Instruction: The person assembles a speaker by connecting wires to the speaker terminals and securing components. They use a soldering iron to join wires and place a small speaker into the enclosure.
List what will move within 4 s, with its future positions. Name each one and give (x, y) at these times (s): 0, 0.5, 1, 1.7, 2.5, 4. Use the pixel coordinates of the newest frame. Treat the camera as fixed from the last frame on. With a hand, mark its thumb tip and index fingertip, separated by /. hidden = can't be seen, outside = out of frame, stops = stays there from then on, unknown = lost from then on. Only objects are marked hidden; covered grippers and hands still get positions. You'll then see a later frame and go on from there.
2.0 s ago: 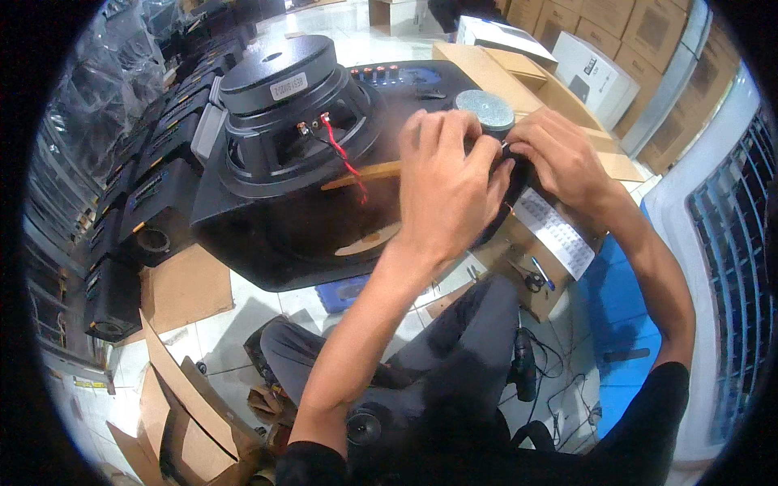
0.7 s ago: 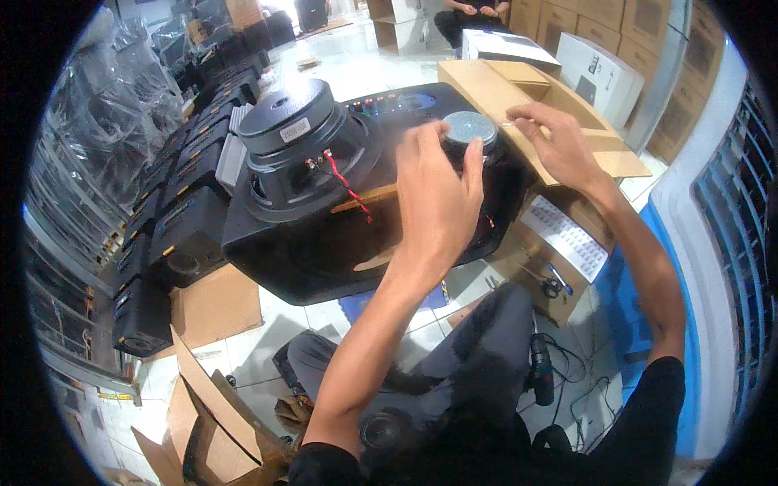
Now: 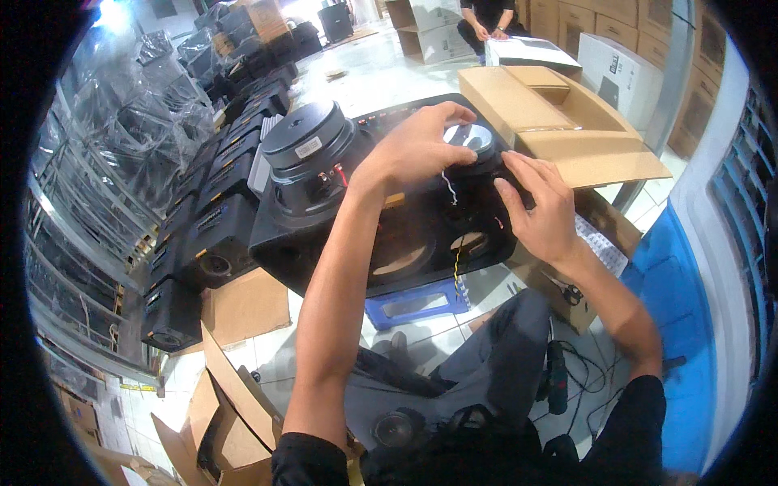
small silver-backed speaker driver: (470, 143) (472, 140) (477, 149) (483, 145) stops
left hand: (472, 159)/(469, 119) (493, 157)/(461, 115) (487, 171)/(476, 127) (493, 162)/(481, 124) (494, 163)/(480, 130) (493, 164)/(501, 160)
right hand: (503, 182)/(508, 158) (497, 214)/(497, 186) (529, 177)/(523, 174) (517, 147)/(513, 143) (511, 141)/(512, 142) (533, 151)/(529, 145)

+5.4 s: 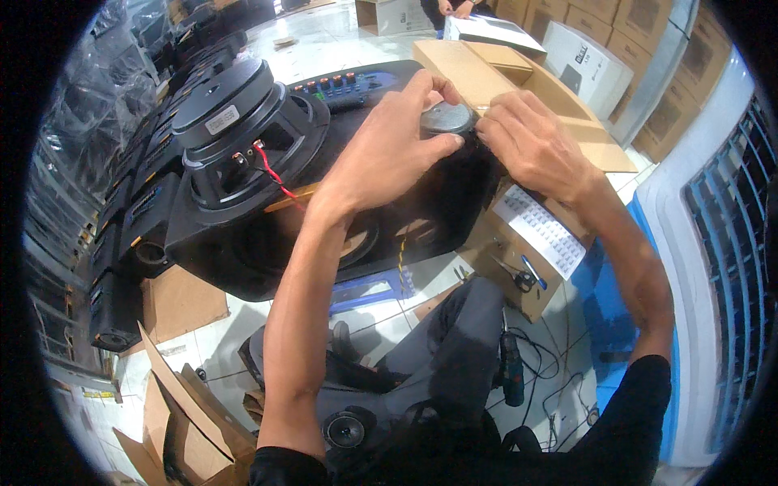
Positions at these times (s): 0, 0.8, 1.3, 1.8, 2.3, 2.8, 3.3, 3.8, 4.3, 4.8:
right hand: (493, 143)/(487, 125) (484, 123)/(483, 119) (483, 123)/(487, 129) (481, 122)/(488, 129) (478, 122)/(488, 125) (479, 122)/(487, 130) (483, 120)/(494, 135) (490, 120)/(492, 121) (483, 123)/(504, 144) (494, 133)/(487, 120)

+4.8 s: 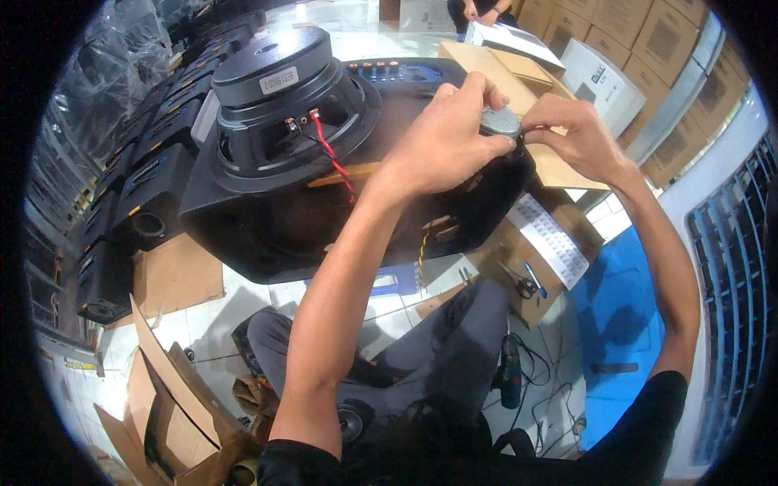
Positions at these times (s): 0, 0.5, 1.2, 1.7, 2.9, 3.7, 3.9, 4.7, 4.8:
left hand: (502, 141)/(481, 104) (503, 143)/(481, 106) (498, 145)/(471, 89) (333, 327)/(335, 325) (294, 357)/(291, 351) (301, 387)/(297, 382) (306, 398)/(300, 394) (307, 399)/(306, 397) (308, 399)/(307, 397)
right hand: (530, 141)/(525, 128) (530, 139)/(521, 126) (546, 210)/(548, 185) (527, 307)/(530, 298) (500, 331)/(500, 327) (516, 337)/(517, 330) (518, 335)/(518, 328) (499, 326)/(499, 319) (498, 325)/(499, 319)

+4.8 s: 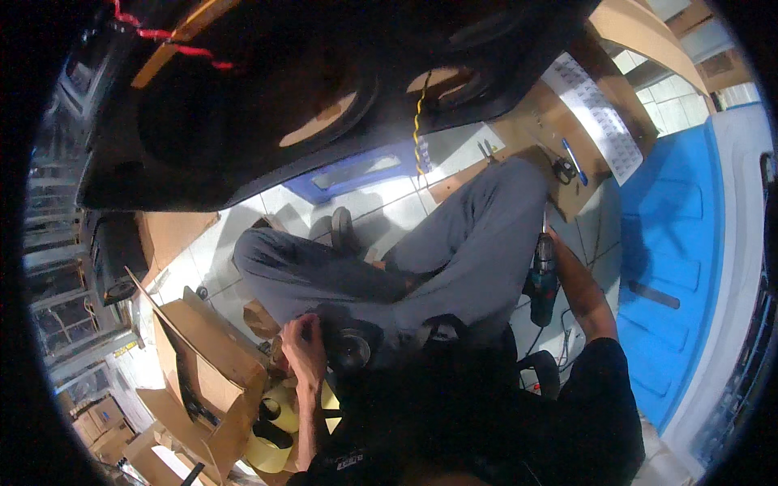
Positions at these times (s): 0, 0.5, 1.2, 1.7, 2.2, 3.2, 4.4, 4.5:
green-handled soldering iron: hidden hidden (608, 190) (585, 230) (580, 234) (534, 145) hidden hidden
left hand: (313, 322)/(312, 319) (314, 320)/(312, 318) (514, 270)/(515, 253) (573, 276)/(574, 264) (547, 293)/(556, 269) (362, 286)/(361, 274) (393, 359)/(385, 334) (393, 360)/(385, 335)
right hand: (529, 211)/(530, 203) (527, 209)/(527, 200) (599, 244)/(598, 234) (605, 266)/(607, 254) (559, 260)/(557, 243) (540, 169)/(533, 157) (547, 145)/(538, 127) (556, 150)/(547, 131)

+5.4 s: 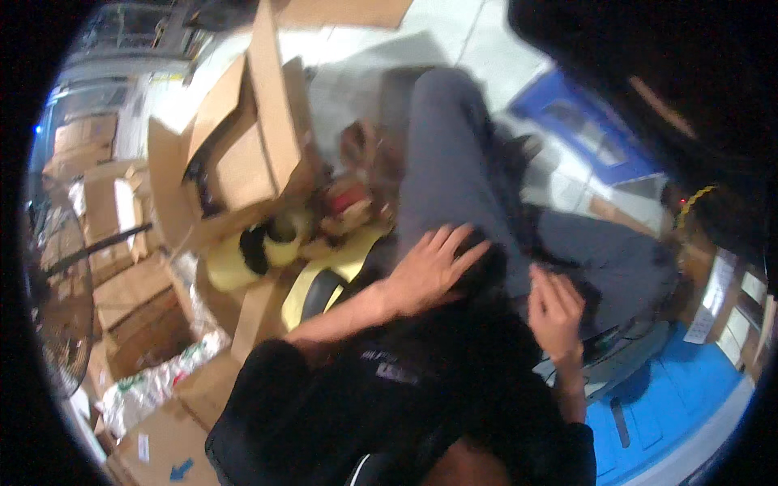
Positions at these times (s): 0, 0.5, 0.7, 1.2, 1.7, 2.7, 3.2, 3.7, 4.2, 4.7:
small black round tweeter: (468, 261) (492, 265) (589, 257) (632, 238) (637, 252) (599, 238) (607, 244) (604, 236) (603, 238) (580, 316)
left hand: (458, 292)/(488, 243) (469, 289)/(492, 221) (534, 224)/(577, 206) (576, 176)/(620, 192) (587, 251)/(603, 200) (560, 205)/(575, 190) (569, 220)/(581, 198) (560, 214)/(573, 188) (559, 214)/(562, 185) (522, 335)/(563, 283)
right hand: (537, 284)/(534, 268) (547, 282)/(554, 264) (582, 285)/(597, 262) (608, 273)/(642, 250) (592, 256)/(609, 240) (558, 259)/(572, 243) (562, 271)/(565, 258) (565, 252)/(568, 240) (581, 251)/(601, 229) (556, 325)/(584, 298)

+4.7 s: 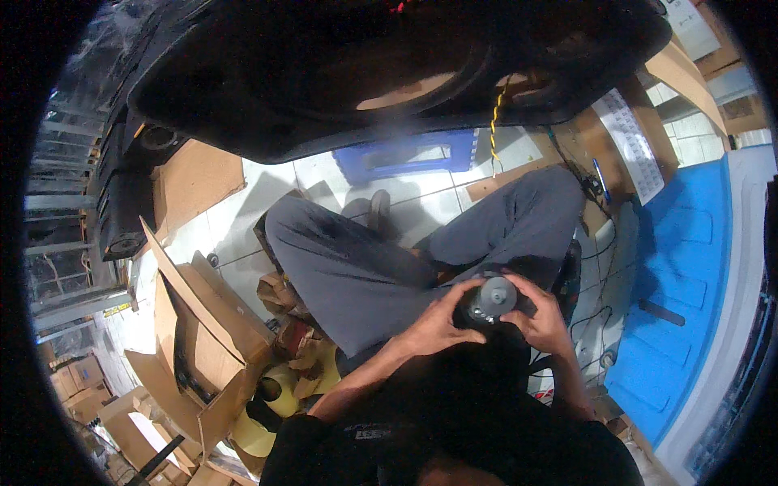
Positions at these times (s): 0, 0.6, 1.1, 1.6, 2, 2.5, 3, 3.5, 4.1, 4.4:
small black round tweeter: (491, 301) (517, 297) stops
yellow and black twisted wire: (495, 124) (496, 119) (511, 125) (502, 118) (501, 124) (502, 125) (508, 125) (500, 117) (503, 116) (516, 125)
left hand: (482, 344)/(482, 279) (489, 128)/(496, 137) (505, 140)/(508, 144) (505, 128)/(499, 135) (496, 135)/(491, 142) (503, 138)/(496, 152) (515, 137)/(506, 147) (509, 130)/(504, 142) (508, 135)/(505, 149) (490, 175)/(479, 169)
right hand: (500, 315)/(506, 276) (531, 244)/(525, 227) (512, 183)/(494, 185) (506, 182)/(511, 182) (531, 170)/(532, 166) (537, 168)/(537, 163) (514, 173)/(524, 177) (517, 197)/(517, 200) (531, 189)/(532, 188) (546, 176)/(550, 167)

